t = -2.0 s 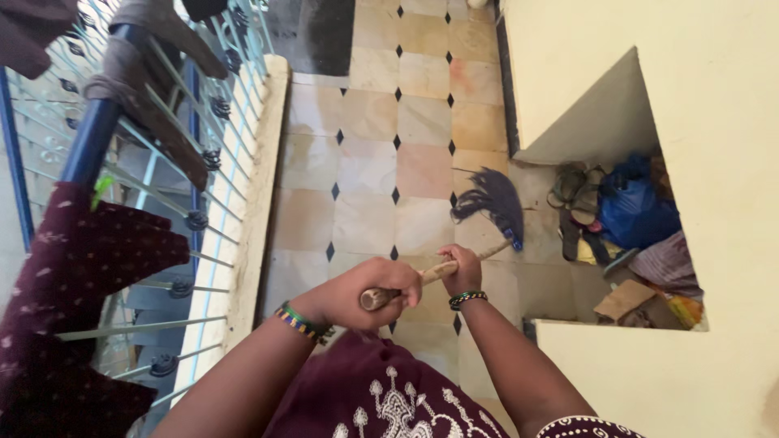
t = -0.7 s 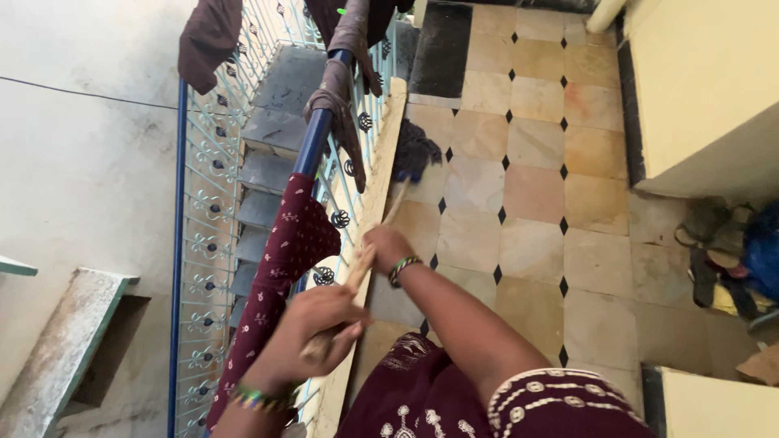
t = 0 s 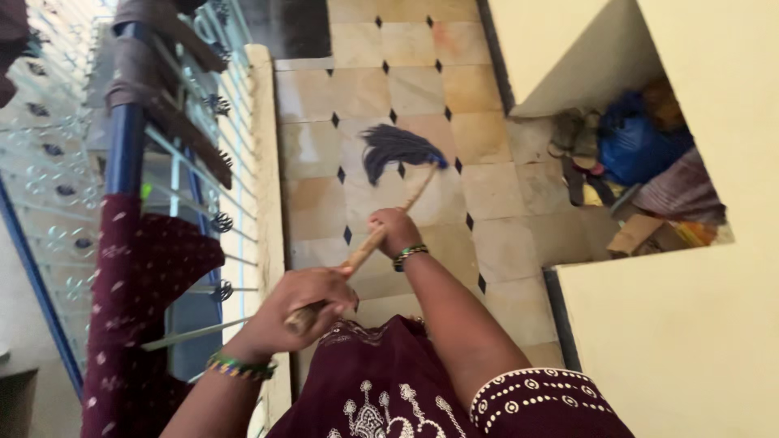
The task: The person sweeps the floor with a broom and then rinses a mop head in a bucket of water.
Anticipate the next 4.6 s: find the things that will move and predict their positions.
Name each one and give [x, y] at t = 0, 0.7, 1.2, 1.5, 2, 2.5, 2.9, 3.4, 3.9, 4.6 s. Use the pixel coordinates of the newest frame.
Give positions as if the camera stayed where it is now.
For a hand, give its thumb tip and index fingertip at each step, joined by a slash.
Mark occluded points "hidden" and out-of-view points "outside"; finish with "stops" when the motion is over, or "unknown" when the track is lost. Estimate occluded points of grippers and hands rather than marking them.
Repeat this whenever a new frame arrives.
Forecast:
string mop with wooden handle: [392, 221] [360, 244] [313, 263] [436, 268] [414, 272] [308, 351] [510, 376] outside outside outside
left hand: [344, 306]/[344, 306] [293, 373]/[297, 371] outside [343, 336]/[353, 341] [325, 373]/[332, 374] outside outside outside outside outside
right hand: [371, 224]/[372, 223] [338, 251]/[335, 249] [270, 285]/[272, 285] [403, 265]/[402, 267] [386, 270]/[379, 265] [251, 380]/[242, 380] [441, 354]/[439, 354] [489, 428]/[488, 421] [445, 395]/[448, 390] [246, 421]/[239, 420]

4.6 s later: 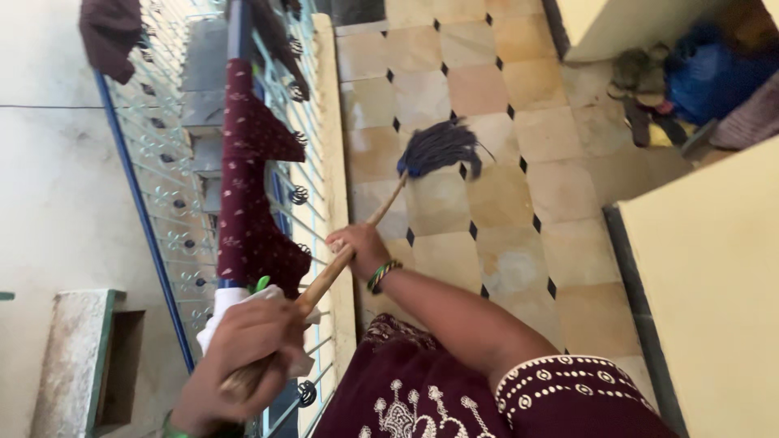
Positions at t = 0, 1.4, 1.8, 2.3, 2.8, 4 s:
string mop with wooden handle: [371, 224] [524, 268] [454, 252] [380, 307] [664, 379] outside
left hand: [280, 359]/[289, 348] [432, 318]/[440, 322] [362, 370]/[368, 372] outside outside outside
right hand: [334, 243]/[328, 242] [489, 263]/[486, 252] [413, 260]/[408, 255] [330, 349]/[323, 347] [595, 338]/[591, 326] outside

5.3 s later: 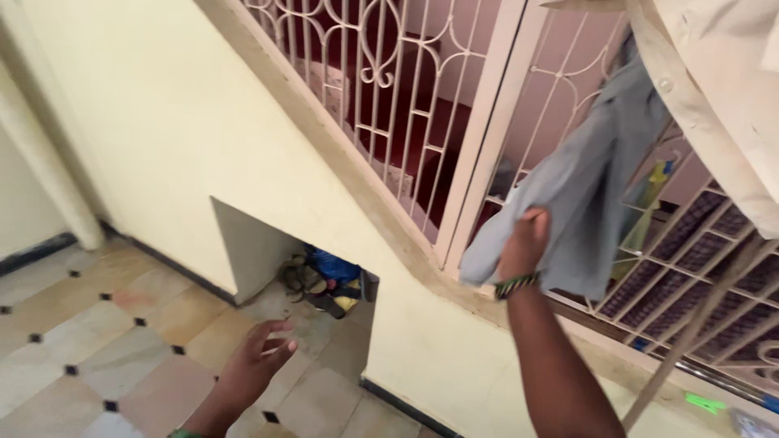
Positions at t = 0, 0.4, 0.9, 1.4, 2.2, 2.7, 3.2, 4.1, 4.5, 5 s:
light grey cloth: [582, 195] [496, 225] [334, 296] [199, 371] outside [1, 369] outside outside outside outside
left hand: [294, 344]/[289, 325] [419, 287]/[425, 268] [314, 299]/[307, 273] [94, 393]/[81, 383] outside outside outside outside outside outside
right hand: [520, 222]/[524, 224] [412, 297]/[408, 292] [382, 245]/[377, 244] [226, 242]/[218, 252] [134, 170]/[123, 170] [70, 319]/[70, 322] [1, 278]/[2, 282] outside outside outside

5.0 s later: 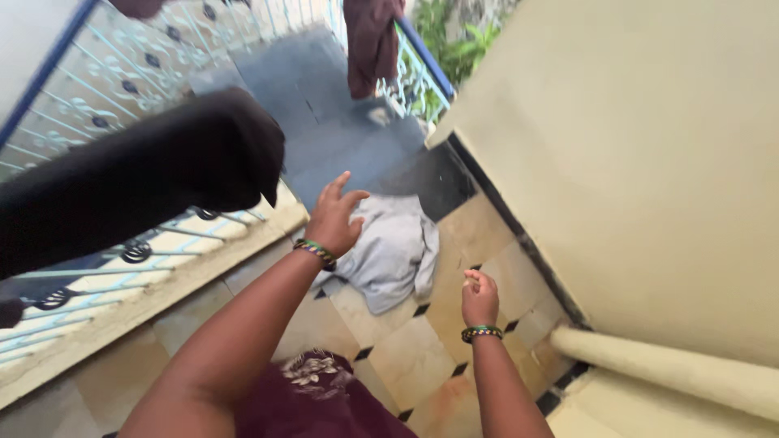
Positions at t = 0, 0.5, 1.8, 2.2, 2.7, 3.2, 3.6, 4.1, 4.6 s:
left hand: [359, 222]/[364, 196] [184, 38]/[174, 6] [78, 323]/[39, 331] outside outside unknown
right hand: [468, 281]/[468, 272] [381, 89]/[371, 79] outside outside outside outside unknown

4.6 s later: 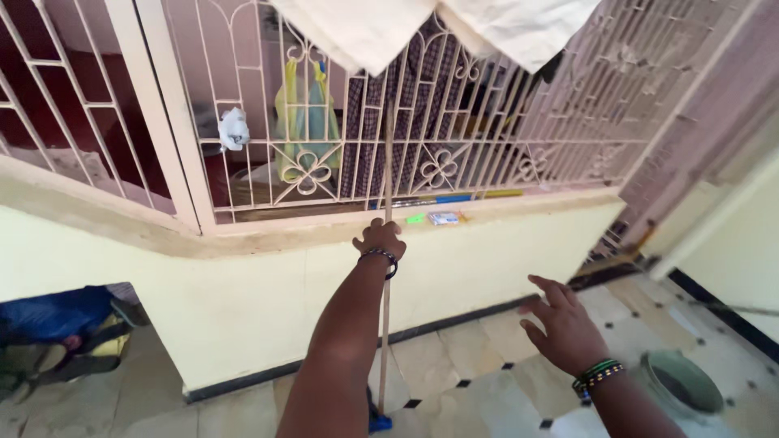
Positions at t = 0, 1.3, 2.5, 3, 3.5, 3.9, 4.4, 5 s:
string mop with wooden handle: [387, 262] [390, 252] outside outside [448, 404] outside outside outside
left hand: [398, 243]/[400, 228] [417, 183]/[401, 179] [755, 429]/outside [701, 430]/outside [638, 411]/[648, 422] outside outside outside
right hand: [527, 323]/[523, 304] [451, 209]/[444, 202] outside outside [470, 420]/[474, 418] outside outside outside

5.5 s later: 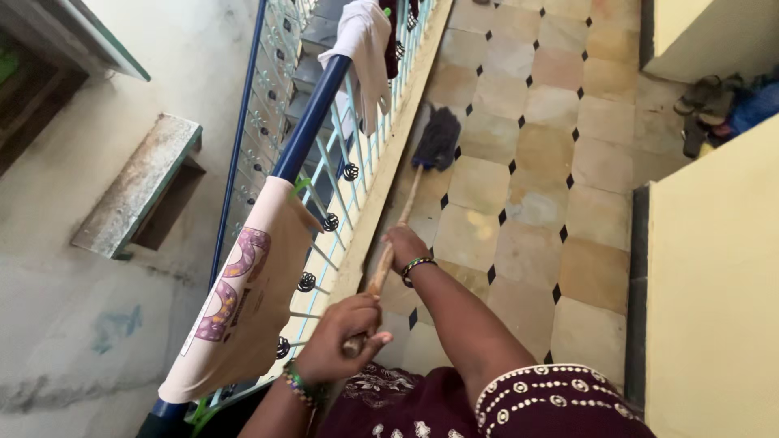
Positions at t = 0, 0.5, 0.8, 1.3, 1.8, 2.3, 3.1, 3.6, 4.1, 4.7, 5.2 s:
string mop with wooden handle: [400, 225] [407, 264] [516, 282] [548, 344] [399, 308] outside outside [290, 432] outside outside outside
left hand: [390, 335]/[360, 336] [300, 375]/[275, 374] [441, 331]/[419, 332] [479, 359]/[453, 353] outside outside outside outside outside outside outside
right hand: [387, 241]/[387, 235] [360, 266]/[357, 266] [469, 279]/[469, 271] [516, 321]/[520, 316] [342, 312]/[340, 307] [518, 388]/[517, 384] [376, 414]/[375, 409] [289, 390]/[291, 372] outside outside [334, 435]/[333, 433]

